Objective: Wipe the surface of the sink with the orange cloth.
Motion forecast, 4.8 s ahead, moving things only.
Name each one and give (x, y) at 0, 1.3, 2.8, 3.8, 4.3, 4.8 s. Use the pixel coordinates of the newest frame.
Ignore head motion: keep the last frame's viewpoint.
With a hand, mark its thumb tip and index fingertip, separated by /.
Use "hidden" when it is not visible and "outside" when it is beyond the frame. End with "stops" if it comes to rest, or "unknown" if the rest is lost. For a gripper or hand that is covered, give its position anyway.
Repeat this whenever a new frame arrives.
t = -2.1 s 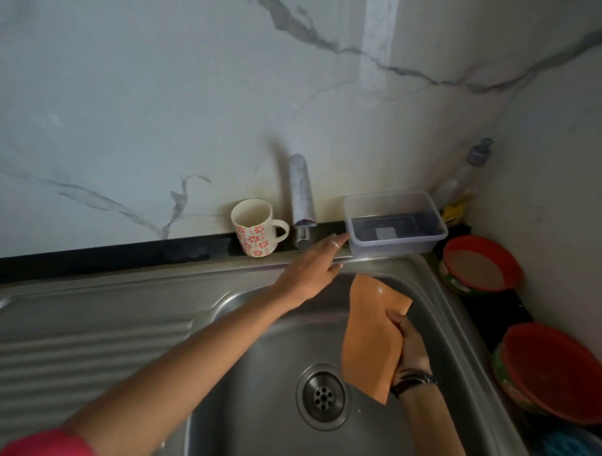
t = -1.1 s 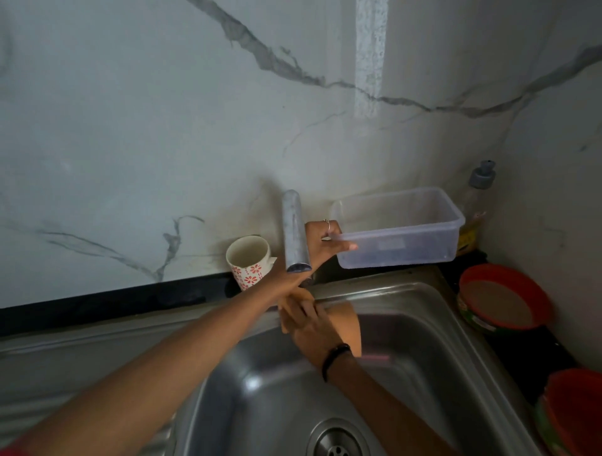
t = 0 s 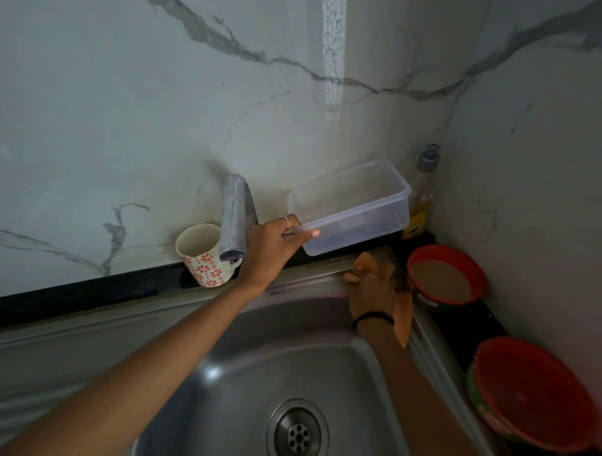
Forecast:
orange cloth: (388, 293) hidden (440, 419) outside outside outside
clear plastic container: (350, 207) (339, 243) (346, 230) stops
left hand: (319, 228)/(304, 237) (322, 262)/(310, 266) outside/(355, 434) outside outside outside

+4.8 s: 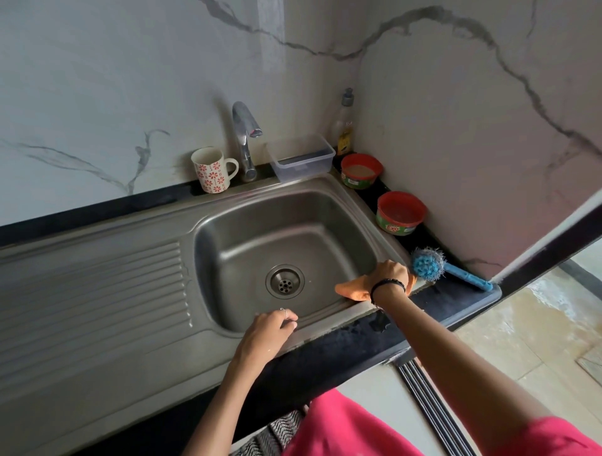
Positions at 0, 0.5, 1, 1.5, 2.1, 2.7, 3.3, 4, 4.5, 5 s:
orange cloth: (369, 287) (327, 303) (277, 317) (320, 274) (338, 300) (277, 329) (163, 381) (62, 426) outside outside
left hand: (291, 322)/(296, 317) (267, 326)/(269, 317) (224, 359)/(225, 342) (235, 328)/(231, 316) (219, 353)/(207, 338) (186, 395)/(147, 385) outside outside outside outside
right hand: (337, 294)/(375, 299) (336, 289)/(346, 293) (280, 276)/(280, 291) (303, 275)/(281, 276) (331, 324)/(311, 329) (255, 356)/(241, 356) (126, 416)/(114, 418) outside outside outside

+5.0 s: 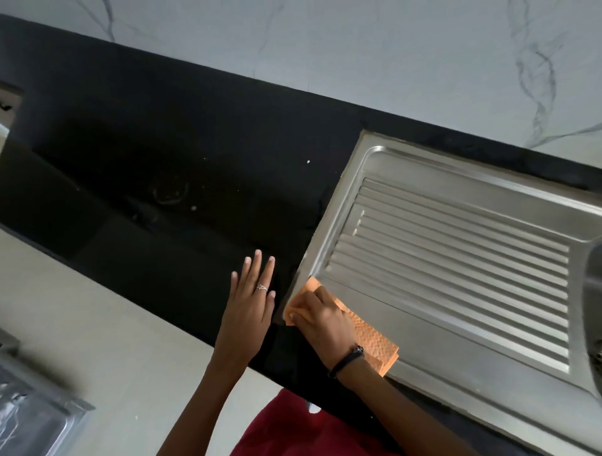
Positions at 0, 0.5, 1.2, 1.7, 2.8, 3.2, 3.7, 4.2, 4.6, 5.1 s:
orange cloth: (342, 327) (333, 307) (342, 244) (366, 188) (406, 182) (382, 181) (387, 168) (380, 181) (386, 171) (434, 185)
left hand: (274, 289)/(270, 257) (286, 254)/(289, 226) (312, 205)/(318, 179) (326, 178)/(333, 151) (339, 200)/(338, 160) (333, 216)/(339, 173) (333, 217)/(344, 185) (332, 211)/(342, 189) (343, 208)/(350, 181) (396, 228)/(385, 190)
right hand: (291, 309)/(294, 303) (301, 263)/(307, 262) (336, 194)/(342, 196) (371, 152)/(368, 144) (404, 131)/(408, 144) (360, 181)/(370, 163) (367, 163)/(378, 144) (359, 177)/(370, 160) (364, 167)/(378, 148) (416, 183)/(426, 161)

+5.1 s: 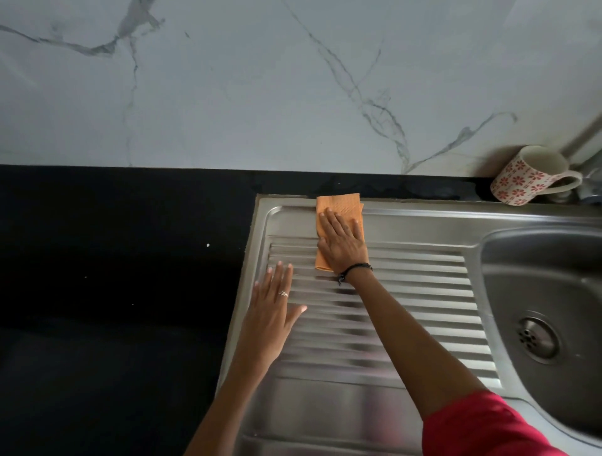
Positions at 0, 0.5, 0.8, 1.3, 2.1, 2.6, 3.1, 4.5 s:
orange cloth: (339, 232) (406, 235) (452, 237) (478, 266) (358, 263) (285, 266) (371, 275) (291, 293)
left hand: (309, 301)/(289, 262) (358, 342)/(336, 315) (386, 364)/(355, 319) (378, 376)/(353, 355) (322, 414)/(289, 343) (283, 398)/(264, 373) (333, 400)/(311, 376) (257, 439)/(252, 391)
right hand: (321, 236)/(324, 212) (388, 237)/(389, 215) (435, 238)/(439, 217) (465, 263)/(475, 243) (338, 259)/(343, 239) (262, 270)/(264, 248) (346, 280)/(354, 254) (263, 296)/(280, 268)

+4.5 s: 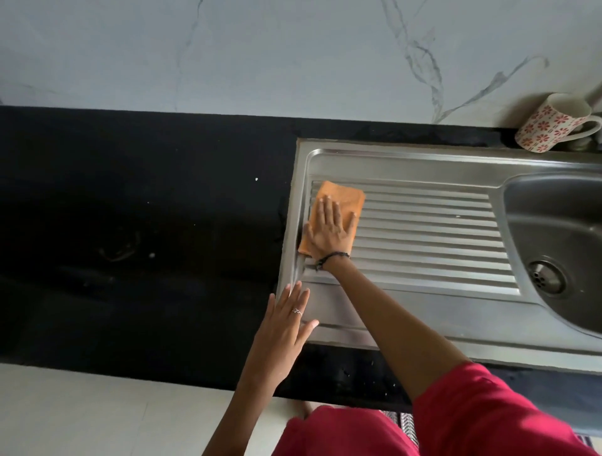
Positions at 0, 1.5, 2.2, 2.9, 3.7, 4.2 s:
orange cloth: (332, 220) (493, 280) (328, 257) (459, 280) (468, 302) (329, 290)
left hand: (315, 321)/(305, 290) (414, 357)/(369, 293) (315, 316)/(306, 292) (403, 344)/(366, 294) (385, 357)/(348, 305) (317, 342)/(295, 319)
right hand: (308, 222)/(321, 199) (467, 276)/(494, 254) (307, 263)/(307, 235) (448, 288)/(438, 254) (452, 313)/(446, 272) (309, 305)/(305, 271)

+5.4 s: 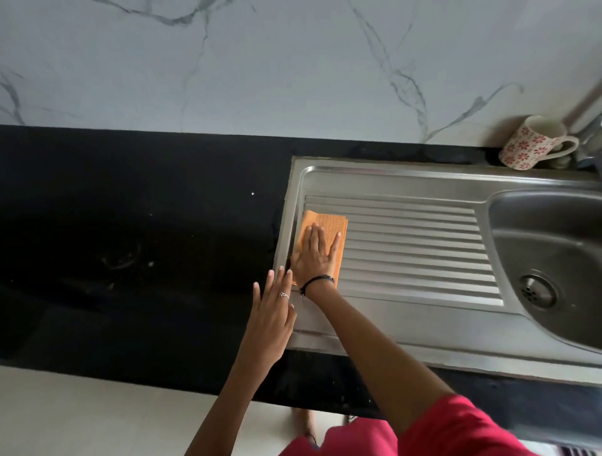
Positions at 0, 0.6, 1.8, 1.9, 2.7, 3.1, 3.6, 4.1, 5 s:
orange cloth: (318, 250) (375, 261) (433, 307) (430, 311) (518, 334) (557, 315) (434, 307) (526, 317) (430, 301)
left hand: (291, 301)/(286, 268) (337, 310)/(325, 274) (401, 336)/(391, 299) (388, 339)/(388, 302) (453, 361)/(448, 322) (470, 339)/(463, 302) (449, 379)/(439, 333) (497, 353)/(503, 317) (464, 359)/(442, 324)
right hand: (297, 249)/(311, 224) (355, 262)/(371, 235) (406, 309)/(420, 278) (404, 316)/(415, 284) (495, 335)/(501, 303) (568, 323)/(548, 285) (441, 325)/(413, 311) (553, 328)/(522, 321) (437, 306)/(415, 302)

